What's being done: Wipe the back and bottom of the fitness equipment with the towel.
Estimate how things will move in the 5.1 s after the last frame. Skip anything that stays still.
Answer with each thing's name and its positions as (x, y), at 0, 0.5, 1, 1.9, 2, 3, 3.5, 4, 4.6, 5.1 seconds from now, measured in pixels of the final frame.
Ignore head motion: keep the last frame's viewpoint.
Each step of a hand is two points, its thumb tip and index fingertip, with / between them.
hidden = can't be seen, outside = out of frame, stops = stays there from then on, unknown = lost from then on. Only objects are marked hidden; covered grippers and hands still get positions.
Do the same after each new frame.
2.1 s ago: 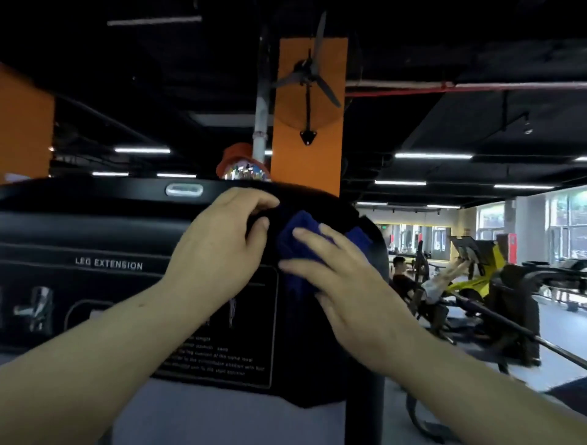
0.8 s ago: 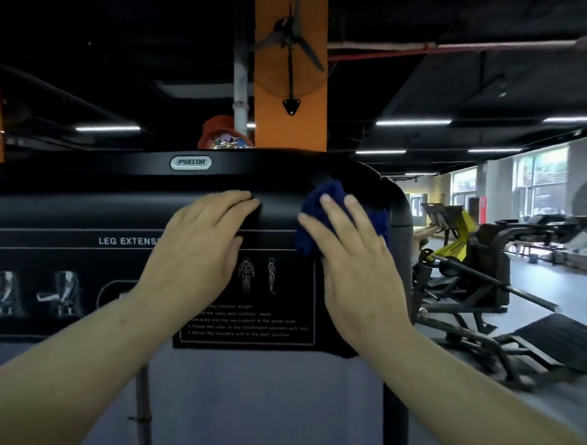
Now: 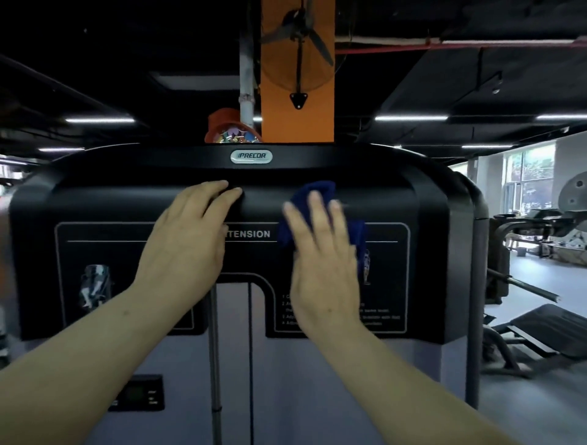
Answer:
blue towel: (319, 218) (288, 289) (357, 320) (359, 159) (389, 191) (271, 179) (166, 189) (98, 201) (190, 214) (187, 298)
left hand: (217, 231)/(230, 191) (214, 270)/(233, 229) (255, 308)/(276, 270) (377, 186)/(368, 155) (387, 175)/(368, 149) (272, 204)/(274, 179) (159, 213)/(166, 180) (93, 225)/(89, 186) (187, 264)/(197, 216) (170, 332)/(182, 299)
right hand: (302, 256)/(292, 200) (296, 328)/(259, 289) (376, 356)/(335, 317) (359, 186)/(367, 122) (374, 180)/(369, 126) (297, 174)/(281, 132) (214, 188)/(215, 159) (187, 199)/(186, 156) (235, 205)/(225, 166) (200, 240)/(199, 179)

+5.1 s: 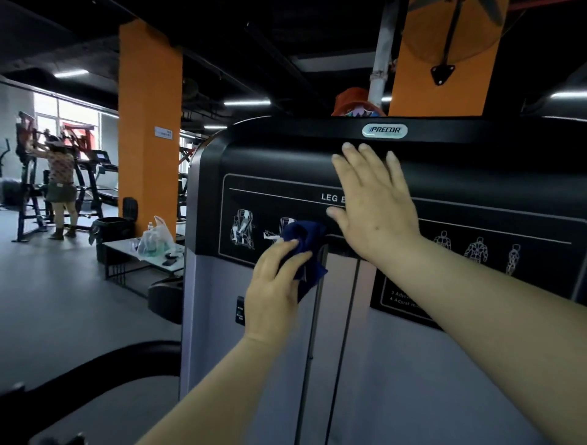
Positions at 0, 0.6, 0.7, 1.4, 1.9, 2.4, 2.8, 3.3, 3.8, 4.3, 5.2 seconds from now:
blue towel: (306, 251) (294, 237) (291, 258) (227, 223) (200, 159) (201, 152) (252, 122) (312, 119) (363, 128) (420, 131) outside
left hand: (290, 275)/(302, 251) (276, 260)/(289, 238) (274, 284)/(286, 259) (232, 249)/(230, 222) (206, 193)/(197, 159) (201, 176)/(197, 145) (239, 127)/(249, 107) (302, 127)/(309, 107) (344, 128)/(365, 113) (402, 128)/(428, 112) (575, 136)/outside
right hand: (327, 202)/(337, 145) (328, 191)/(329, 153) (329, 191)/(330, 153) (259, 193)/(262, 133) (257, 194)/(264, 134) (256, 192)/(262, 131) (291, 186)/(299, 122) (353, 210)/(372, 163) (438, 194)/(467, 156) (473, 201)/(510, 154) outside

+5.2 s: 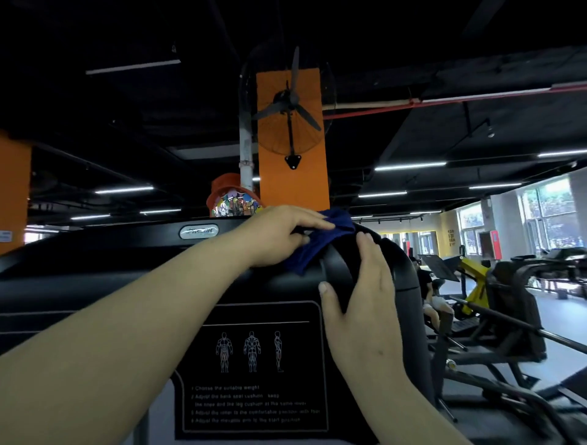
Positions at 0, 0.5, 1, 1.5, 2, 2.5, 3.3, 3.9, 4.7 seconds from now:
blue towel: (321, 237) (336, 269) (279, 249) (214, 237) (158, 243) (123, 262) (91, 351) (248, 343) (373, 276)
left hand: (302, 235)/(334, 221) (316, 287)/(358, 274) (268, 244)/(291, 233) (216, 236)/(208, 240) (154, 239)/(149, 247) (113, 282)/(121, 259) (90, 388)/(87, 345) (238, 386)/(246, 343) (367, 315)/(378, 274)
right hand: (323, 282)/(357, 231) (376, 317)/(391, 257) (315, 282)/(301, 239) (220, 268)/(219, 246) (226, 286)/(230, 267) (210, 303)/(234, 265) (213, 376)/(216, 322) (365, 420)/(370, 364) (437, 419)/(419, 370)

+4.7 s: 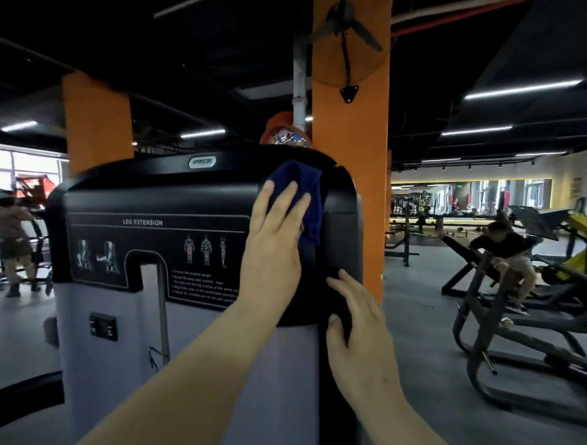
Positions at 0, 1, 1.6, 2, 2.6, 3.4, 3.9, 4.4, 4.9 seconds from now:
blue towel: (297, 196) (363, 182) (363, 195) (371, 217) (363, 205) (365, 176) (319, 157) (319, 155) (302, 152)
left hand: (289, 229)/(301, 194) (363, 182)/(360, 184) (399, 158)/(365, 141) (375, 183)/(383, 177) (363, 231)/(360, 193) (359, 194)/(350, 166) (357, 176)/(341, 160) (352, 175)/(339, 166) (347, 171)/(335, 160)
right hand: (333, 315)/(322, 276) (383, 243)/(381, 227) (399, 164)/(389, 144) (366, 241)/(371, 213) (362, 230)/(364, 203) (365, 196)/(364, 175) (319, 162)/(320, 152) (318, 161)/(319, 151) (302, 156)/(302, 147)

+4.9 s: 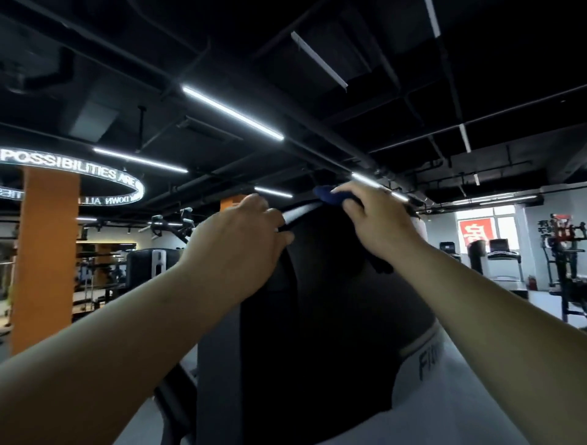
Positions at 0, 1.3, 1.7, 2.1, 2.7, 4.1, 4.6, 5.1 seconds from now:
blue towel: (336, 196) (375, 193) (401, 198) (411, 203) (415, 208) (416, 237) (433, 246) (434, 231)
left hand: (295, 224)/(290, 210) (359, 202)/(341, 184) (392, 201)/(371, 182) (419, 198)/(403, 186) (430, 210)/(414, 191) (423, 256)/(417, 217) (429, 251)/(418, 207) (416, 246)/(400, 197)
right hand: (347, 200)/(332, 191) (385, 192)/(372, 189) (410, 197)/(399, 193) (419, 204)/(410, 198) (420, 212)/(411, 202) (419, 245)/(415, 230) (431, 259)/(431, 242) (432, 239)/(428, 224)

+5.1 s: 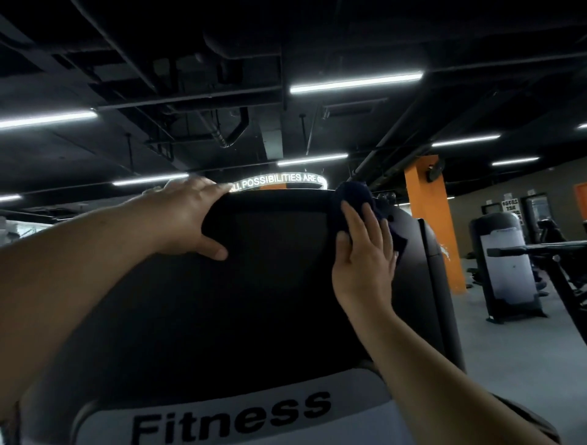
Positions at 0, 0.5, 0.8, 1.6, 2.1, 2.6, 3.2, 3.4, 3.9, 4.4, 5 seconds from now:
blue towel: (360, 211) (222, 212) (192, 206) (101, 227) (46, 260) (24, 304) (41, 360) (53, 406) (66, 398) (94, 355) (94, 259)
left hand: (226, 258)/(232, 181) (134, 284)/(136, 197) (103, 288)/(111, 208) (41, 326)/(46, 240) (14, 309)/(24, 270) (12, 348)/(5, 302) (11, 412)/(3, 348) outside (4, 430)/(1, 376) (21, 371)/(20, 322) (38, 331)/(45, 281)
right hand: (343, 230)/(348, 198) (204, 241)/(191, 200) (180, 228)/(169, 190) (103, 250)/(73, 216) (60, 298)/(20, 268) (39, 334)/(7, 319) (51, 395)/(21, 365) (66, 439)/(24, 417) (79, 425)/(43, 394) (102, 394)/(61, 356) (105, 289)/(74, 259)

